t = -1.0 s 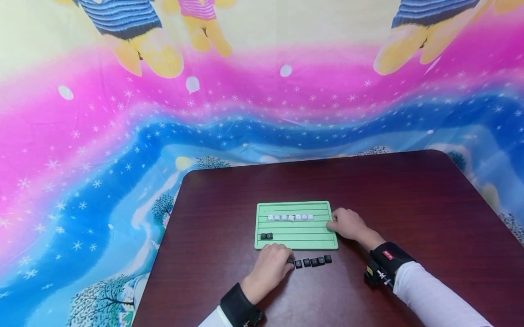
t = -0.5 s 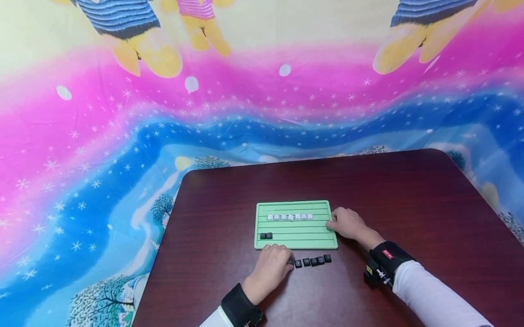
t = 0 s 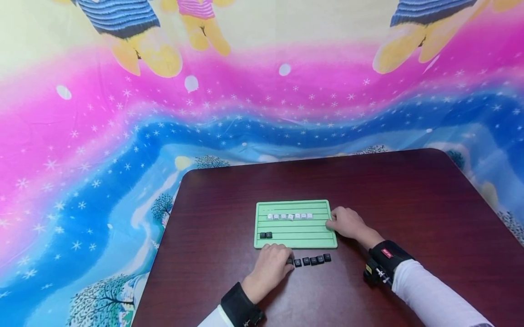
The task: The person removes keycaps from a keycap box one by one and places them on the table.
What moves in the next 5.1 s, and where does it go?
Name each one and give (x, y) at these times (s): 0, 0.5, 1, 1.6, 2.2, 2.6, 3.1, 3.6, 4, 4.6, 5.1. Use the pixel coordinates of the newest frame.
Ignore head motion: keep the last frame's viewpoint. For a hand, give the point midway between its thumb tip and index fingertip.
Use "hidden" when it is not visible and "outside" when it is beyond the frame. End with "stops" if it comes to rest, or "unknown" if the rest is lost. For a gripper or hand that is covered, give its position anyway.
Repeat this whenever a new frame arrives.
left hand: (295, 264) (291, 253) (285, 243) (278, 235) stops

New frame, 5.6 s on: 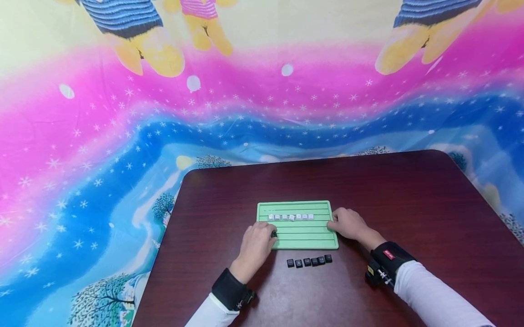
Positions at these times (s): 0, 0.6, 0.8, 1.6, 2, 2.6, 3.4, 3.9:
black keycap: (273, 234) (278, 241) (279, 242) (282, 255) (283, 260) stops
left hand: (280, 236) (283, 242) (284, 245) (287, 259) (288, 263) (289, 263) (290, 262) (285, 254)

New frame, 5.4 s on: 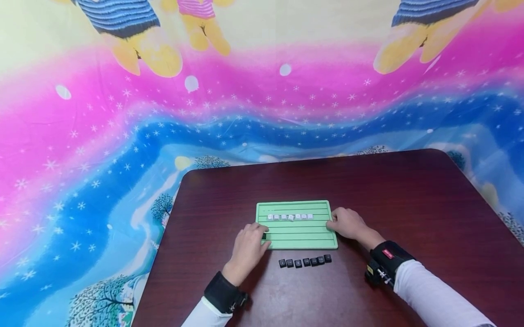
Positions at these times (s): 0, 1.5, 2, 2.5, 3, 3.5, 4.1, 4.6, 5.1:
black keycap: (264, 236) (263, 235) (263, 233) (265, 234) (268, 239) (270, 244) (272, 251) (271, 257) (273, 261)
left hand: (272, 237) (267, 237) (268, 236) (271, 237) (274, 241) (276, 247) (276, 254) (277, 260) (278, 263)

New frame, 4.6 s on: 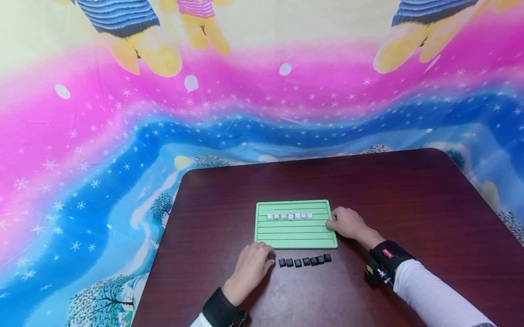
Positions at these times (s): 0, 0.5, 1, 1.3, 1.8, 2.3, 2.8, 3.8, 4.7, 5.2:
left hand: (276, 259) (278, 263) (279, 263) (279, 259) (280, 247) (286, 238) (290, 225) (304, 211) (314, 215) (313, 216)

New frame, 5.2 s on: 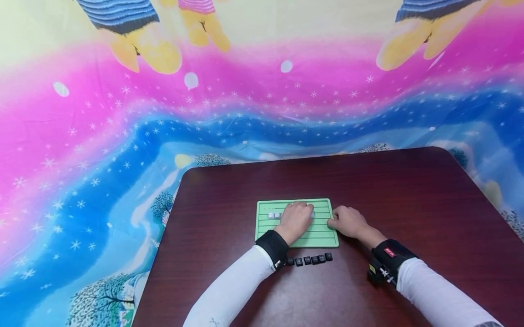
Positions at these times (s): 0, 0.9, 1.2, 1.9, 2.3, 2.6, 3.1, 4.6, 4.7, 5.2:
white keycap: (313, 214) (312, 214) (314, 215) (315, 219) (317, 222) (318, 223) (320, 229) (333, 260) (334, 263) (333, 271)
left hand: (314, 215) (313, 213) (317, 212) (317, 218) (318, 222) (320, 224) (323, 230) (335, 261) (335, 263) (334, 270)

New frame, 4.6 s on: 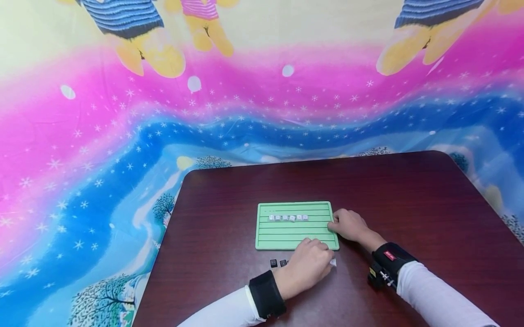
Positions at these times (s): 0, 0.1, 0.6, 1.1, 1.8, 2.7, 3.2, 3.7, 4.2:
white keycap: (333, 263) (334, 265) (334, 273) (335, 278) (334, 280) stops
left hand: (335, 263) (335, 266) (335, 272) (333, 276) (332, 277) (333, 269) (331, 256) (325, 239) (321, 231)

